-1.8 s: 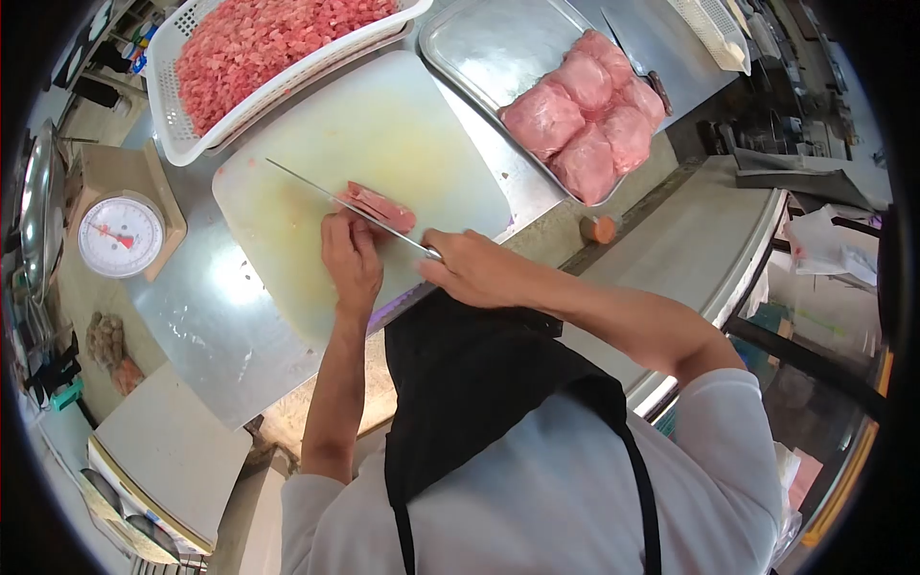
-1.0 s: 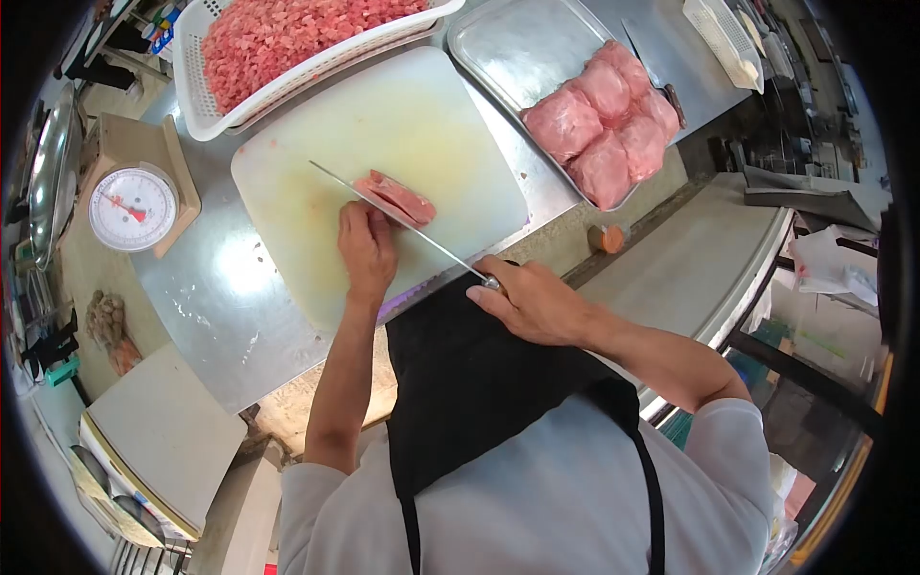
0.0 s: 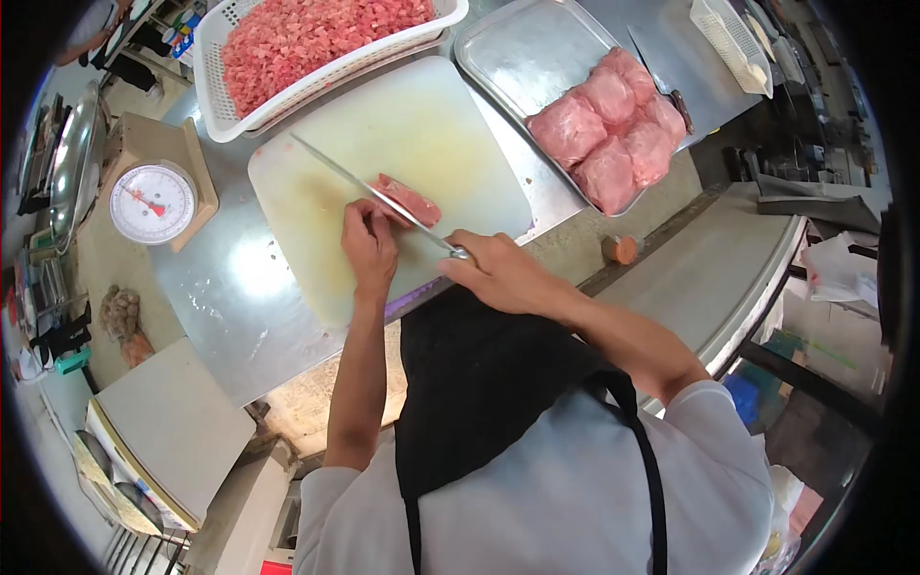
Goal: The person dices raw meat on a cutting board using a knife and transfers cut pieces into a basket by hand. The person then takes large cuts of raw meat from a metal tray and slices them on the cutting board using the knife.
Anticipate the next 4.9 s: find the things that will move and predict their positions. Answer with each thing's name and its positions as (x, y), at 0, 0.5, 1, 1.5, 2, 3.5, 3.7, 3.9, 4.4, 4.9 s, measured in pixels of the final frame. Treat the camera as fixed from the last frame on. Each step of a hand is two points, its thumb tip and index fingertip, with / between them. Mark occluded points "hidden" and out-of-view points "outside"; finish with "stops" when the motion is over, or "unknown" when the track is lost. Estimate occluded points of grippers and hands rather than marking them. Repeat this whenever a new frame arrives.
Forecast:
cleaver with wooden handle: (378, 194) (446, 171) (450, 163) (446, 204) (388, 189) (373, 199) (362, 193) (363, 186) (377, 201) (365, 186)
portion of raw meat: (404, 203) (413, 206) (425, 201) (418, 201) (399, 196) (396, 215) (391, 210) (393, 201) (391, 201) (392, 193)
flat slice of raw meat: hidden (379, 219) (319, 225) stops
left hand: (375, 210)/(372, 206) (381, 221)/(365, 203) (395, 196)/(374, 185) (392, 204)/(389, 187) (389, 210)/(384, 190) (379, 217)/(379, 208) (381, 220)/(381, 212) (380, 223)/(380, 215) (387, 225)/(385, 215) (386, 225)/(387, 216)
right hand: (441, 266)/(450, 252) (493, 239)/(494, 231) (494, 227)/(496, 219) (518, 269)/(515, 256) (450, 249)/(455, 232) (436, 260)/(444, 240) (416, 248)/(417, 219) (415, 239)/(418, 215) (437, 259)/(447, 246) (421, 239)/(425, 221)

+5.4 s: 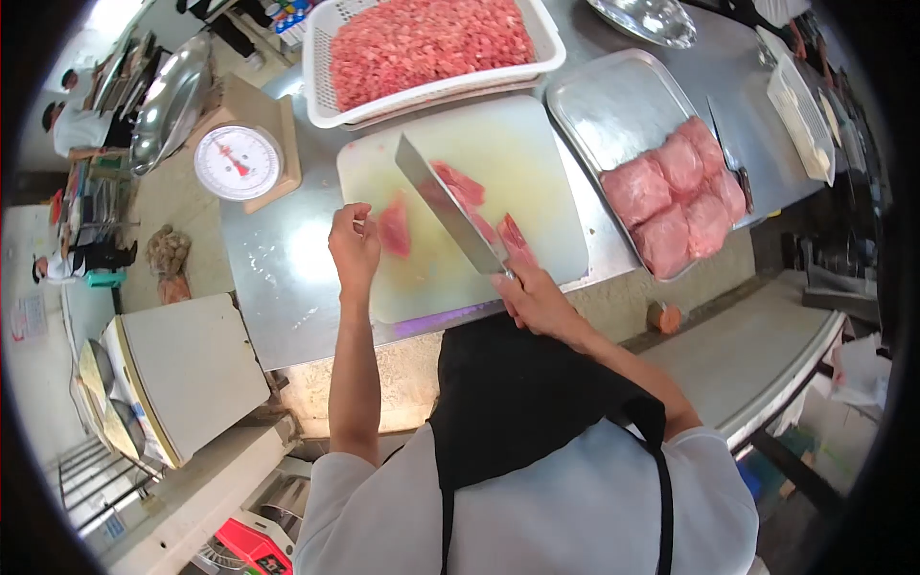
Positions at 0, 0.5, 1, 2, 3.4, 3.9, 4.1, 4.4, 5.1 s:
cleaver with wooden handle: (448, 210) (469, 214) (477, 232) (419, 208) (418, 210) (440, 235) (417, 213) (421, 212) (460, 189)
portion of raw meat: (463, 194) (463, 194) (463, 194) (459, 208) (461, 214) (467, 218) (467, 213) (468, 214) (492, 245)
flat slice of raw meat: (394, 227) (429, 219) (457, 242) hidden hidden hidden hidden hidden hidden
left hand: (371, 218)/(366, 207) (427, 236)/(423, 220) (438, 239)/(441, 227) (440, 245)/(440, 230) (437, 245)/(439, 236) stops
right hand: (494, 280)/(495, 280) (512, 271)/(514, 269) (533, 296)/(537, 292) (466, 263)/(477, 253) (456, 264)/(468, 252) (486, 300)/(501, 294) (456, 269)/(467, 256) (463, 268)/(474, 262) (510, 219)/(507, 248)

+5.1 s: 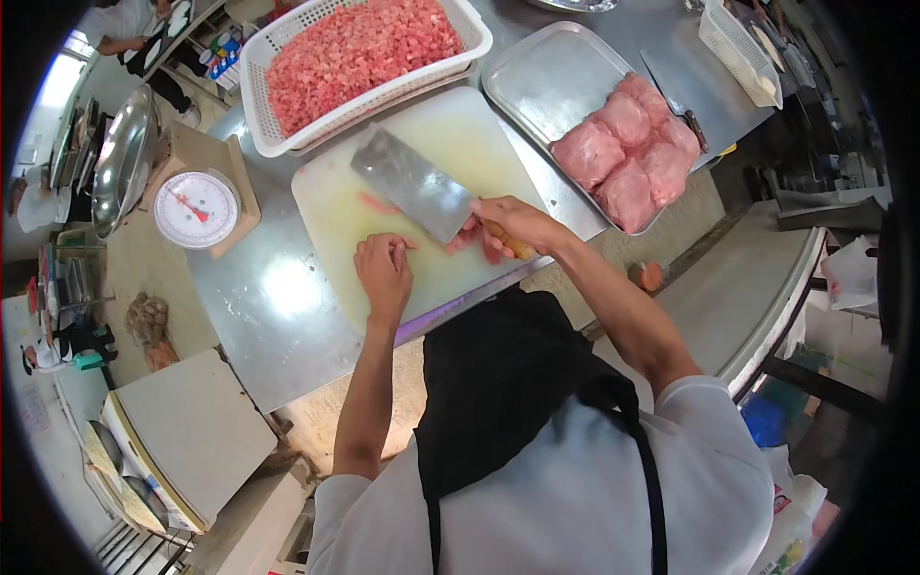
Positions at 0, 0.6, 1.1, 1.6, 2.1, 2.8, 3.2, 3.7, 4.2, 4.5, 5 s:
cleaver with wooden handle: (414, 187) (500, 132) (520, 160) (511, 150) (510, 149) (507, 149) (503, 150) (505, 148) (502, 149) stops
portion of raw meat: (457, 234) (455, 212) (418, 215) (403, 225) (396, 225) (416, 214) (410, 220) (415, 220) (412, 221) (411, 223) (423, 214)
left hand: (400, 247)/(398, 241) (467, 231)/(487, 198) (423, 213)/(420, 187) (372, 216)/(375, 187) (348, 217)/(352, 189) (422, 240)/(405, 195) (440, 208)/(411, 175) (501, 240)/(489, 202) (484, 210)/(484, 180) (486, 203)/(484, 196) (443, 223)/(403, 190)
right hand: (469, 205)/(473, 234) (551, 214)/(549, 235) (555, 225)/(556, 228) (547, 213)/(549, 213) (546, 210)/(548, 211) (542, 212)/(544, 208) (538, 211)/(542, 209) (537, 211)/(540, 207) (537, 213)/(542, 207) (537, 213)/(544, 217) (528, 220)/(536, 217)

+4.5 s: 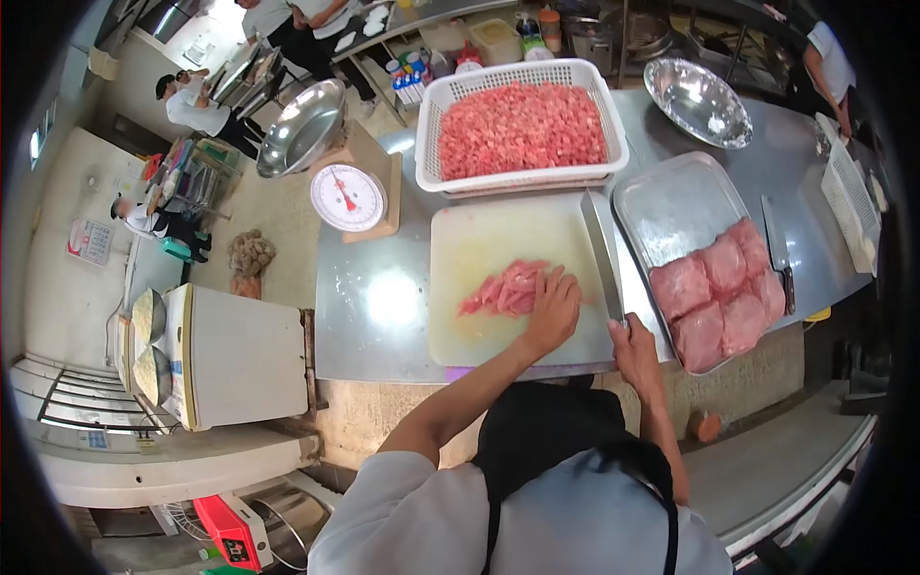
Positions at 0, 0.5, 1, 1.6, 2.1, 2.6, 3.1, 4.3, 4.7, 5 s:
cleaver with wooden handle: (604, 259) (601, 257) (550, 275) (567, 277) (565, 281) (568, 283) (574, 259) (555, 274) (545, 263) (527, 252)
left hand: (577, 299)/(577, 293) (537, 301)/(517, 262) (550, 308)/(524, 264) (543, 293)/(531, 262) (489, 303)/(490, 288) (534, 281)/(535, 260) (541, 276)/(556, 273) (537, 281)/(534, 267) (532, 274)/(526, 264) (536, 273)/(529, 271)
right hand: (612, 322)/(618, 329) (602, 326)/(612, 326) (569, 344)/(584, 342) (587, 342)/(594, 340) (580, 343)/(587, 333) (587, 343)/(593, 345) (611, 322)/(580, 338) (586, 327)/(594, 339) (577, 316)/(584, 327) (557, 306)/(564, 318)

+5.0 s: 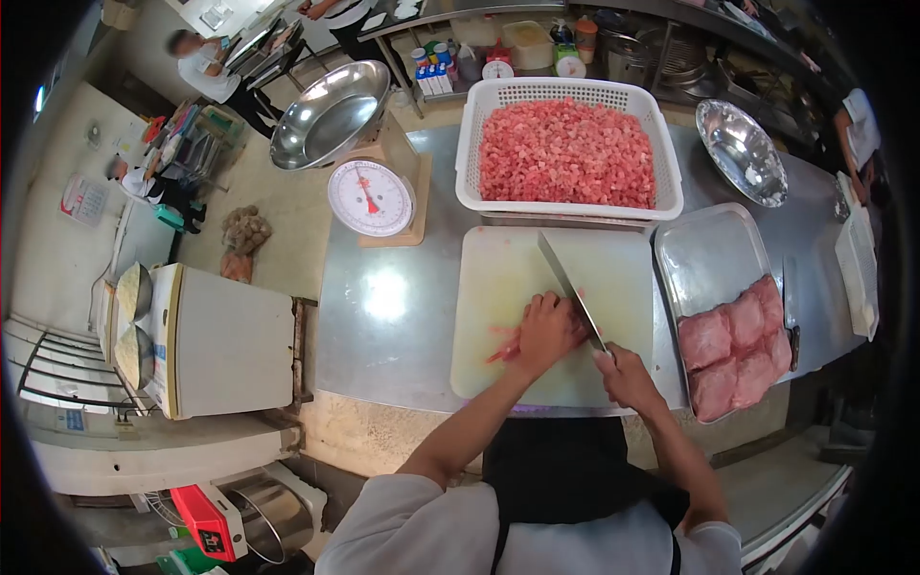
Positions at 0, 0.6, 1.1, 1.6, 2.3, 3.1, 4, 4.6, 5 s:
cleaver with wooden handle: (572, 293) (579, 309) (575, 313) (556, 306) (573, 329) (573, 332) (574, 345) (556, 329) (551, 331)
portion of raw meat: (545, 333) (550, 332) (556, 334) (561, 335) (565, 339) stops
left hand: (576, 315)/(569, 311) (559, 316)/(559, 303) (555, 318)/(555, 305) (555, 331)/(549, 309) (551, 317)/(551, 310) (545, 321)/(545, 312) (545, 334)/(538, 315) (536, 326)/(536, 317) (534, 330)/(533, 322)
right hand: (598, 356)/(599, 366) (607, 371)/(609, 378) (603, 375)/(607, 388) (578, 370)/(585, 359) (599, 389)/(600, 390) (599, 384)/(602, 389) (609, 406)/(610, 405) (579, 377)/(583, 381) (577, 393)/(581, 396)

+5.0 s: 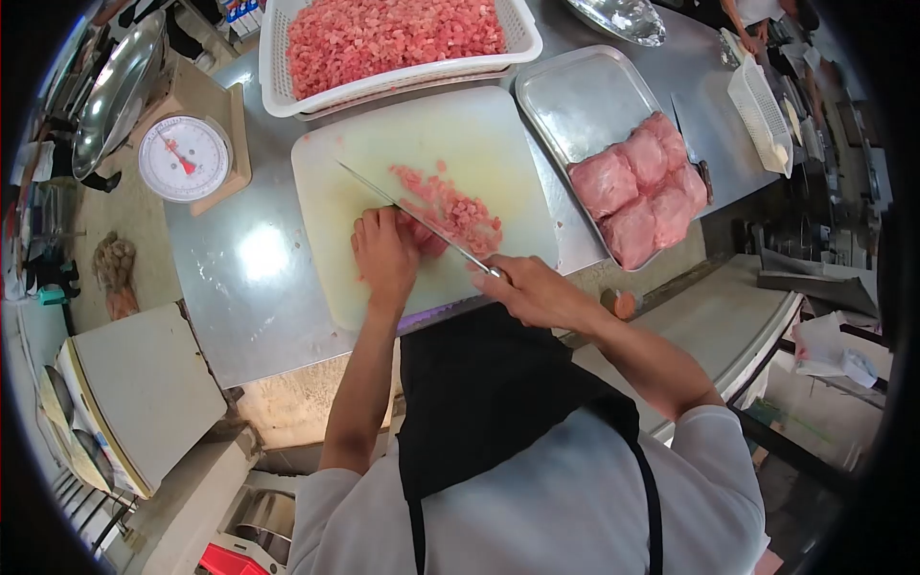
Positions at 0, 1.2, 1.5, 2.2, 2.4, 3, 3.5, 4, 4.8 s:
cleaver with wooden handle: (417, 218) (423, 237) (384, 201) (391, 207) (409, 226) (391, 227) (402, 227) (386, 231) (422, 218)
left hand: (400, 225)/(397, 217) (395, 227)/(389, 222) (393, 229)/(391, 223) (406, 246)/(394, 232) (394, 243)/(384, 230) (391, 237)/(386, 230) (384, 247)/(383, 239) (387, 250)/(383, 241) (418, 246)/(410, 224)
right hand: (475, 281)/(483, 282) (482, 292)/(484, 289) (433, 256)/(442, 257) (440, 262)/(446, 263) (470, 286)/(473, 286) (447, 281)/(451, 273) (462, 283)/(471, 288) (442, 281)/(459, 295) (480, 284)/(486, 287)

